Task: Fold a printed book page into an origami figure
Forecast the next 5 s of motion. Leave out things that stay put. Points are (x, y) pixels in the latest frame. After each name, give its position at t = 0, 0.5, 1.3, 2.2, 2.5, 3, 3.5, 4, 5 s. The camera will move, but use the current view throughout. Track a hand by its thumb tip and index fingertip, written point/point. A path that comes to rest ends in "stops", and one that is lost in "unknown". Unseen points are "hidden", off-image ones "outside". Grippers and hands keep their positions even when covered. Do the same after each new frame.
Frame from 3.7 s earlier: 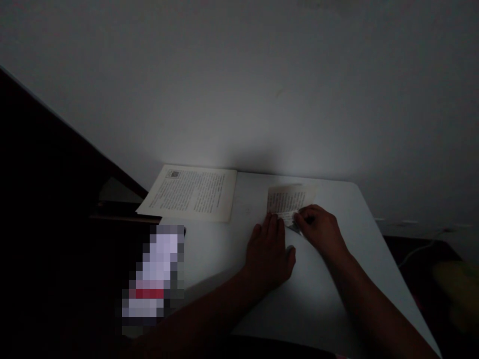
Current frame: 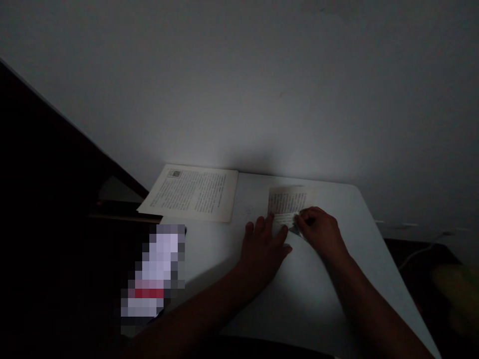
left hand: (288, 247)/(286, 228) (287, 246)/(285, 227) (287, 245)/(287, 230) (288, 246)/(282, 226) (287, 246)/(280, 224) (286, 245)/(286, 230) (285, 246)/(289, 231) (285, 246)/(290, 230) (286, 247)/(294, 233)

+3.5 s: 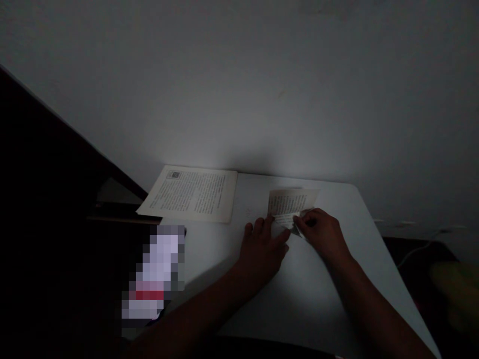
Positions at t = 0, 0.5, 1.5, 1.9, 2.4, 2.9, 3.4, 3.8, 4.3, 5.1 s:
folded printed book page: (290, 209) (290, 209) (291, 209) (290, 209) (291, 210) (292, 211) (294, 212) (293, 211) (290, 208) (297, 218)
left hand: (285, 246)/(289, 231) (285, 246)/(290, 230) (286, 247)/(294, 233) (289, 249)/(295, 235) (288, 253)/(298, 237) (289, 256)/(300, 238) (290, 253)/(297, 234) (291, 255)/(297, 235) (290, 254)/(295, 233) (279, 233)/(279, 225)
right hand: (297, 218)/(302, 227) (297, 218)/(302, 226) (297, 218)/(302, 226) (297, 217)/(302, 226) (298, 218)/(304, 222) (298, 228)/(306, 223) (309, 241)/(317, 236) (306, 231)/(309, 228) (299, 224)/(297, 215) (318, 214)/(317, 212)

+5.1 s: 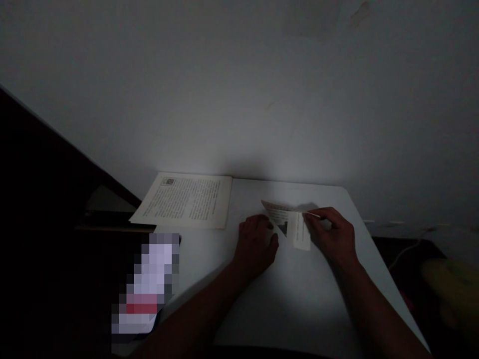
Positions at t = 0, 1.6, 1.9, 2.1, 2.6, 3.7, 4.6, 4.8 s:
folded printed book page: (290, 221) (286, 222) (284, 221) stops
left hand: (274, 237)/(273, 229) (264, 233)/(261, 232) (264, 229)/(256, 231) stops
right hand: (310, 217)/(309, 215) (294, 236)/(293, 232) unknown

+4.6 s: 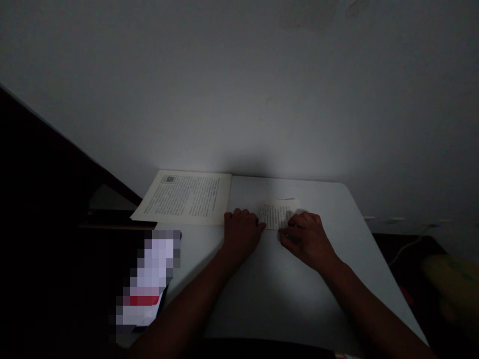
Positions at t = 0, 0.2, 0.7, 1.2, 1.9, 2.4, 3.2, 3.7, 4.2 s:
left hand: (264, 224)/(254, 226) (264, 224)/(255, 226) (263, 223)/(254, 226) (264, 223)/(254, 226) (258, 224)/(252, 227) (254, 222)/(252, 226) (255, 226)/(250, 224) (260, 215)/(254, 203) (262, 218)/(259, 197)
right hand: (281, 235)/(279, 235) (288, 235)/(288, 237) (303, 230)/(307, 238) (275, 230)/(270, 231) (276, 231)/(270, 228) (275, 231)/(269, 227) (277, 230)/(269, 229) (301, 214)/(300, 212) (294, 217)/(295, 203)

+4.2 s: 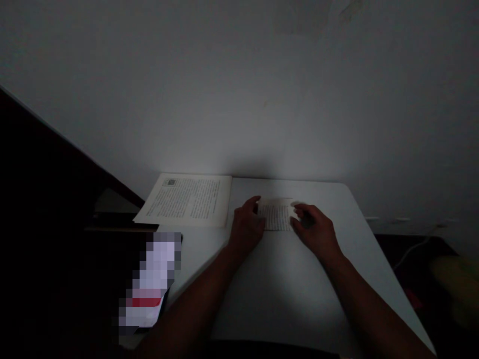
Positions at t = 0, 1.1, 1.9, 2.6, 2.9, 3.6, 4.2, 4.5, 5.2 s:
left hand: (262, 220)/(259, 198) (263, 220)/(263, 208) (258, 218)/(265, 214) (257, 222)/(257, 221) (258, 223)/(257, 220) (256, 223)/(258, 220) (257, 223)/(260, 221) (259, 222)/(259, 219) (262, 220)/(261, 217)
right hand: (294, 219)/(295, 204) (298, 223)/(298, 220) (279, 247)/(271, 232) (281, 240)/(277, 232) (283, 235)/(279, 231) (285, 225)/(288, 232) (284, 221)/(290, 234) stops

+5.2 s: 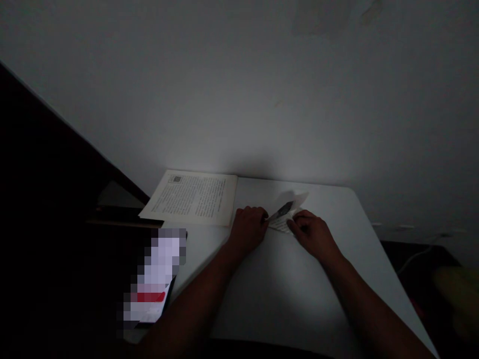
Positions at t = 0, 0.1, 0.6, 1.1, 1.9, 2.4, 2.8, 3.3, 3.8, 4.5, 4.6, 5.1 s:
left hand: (267, 221)/(266, 218) (267, 220)/(266, 217) (296, 248)/(289, 224) (296, 248)/(288, 222) (295, 249)/(288, 223) (296, 248)/(288, 223) (296, 248)/(288, 222) stops

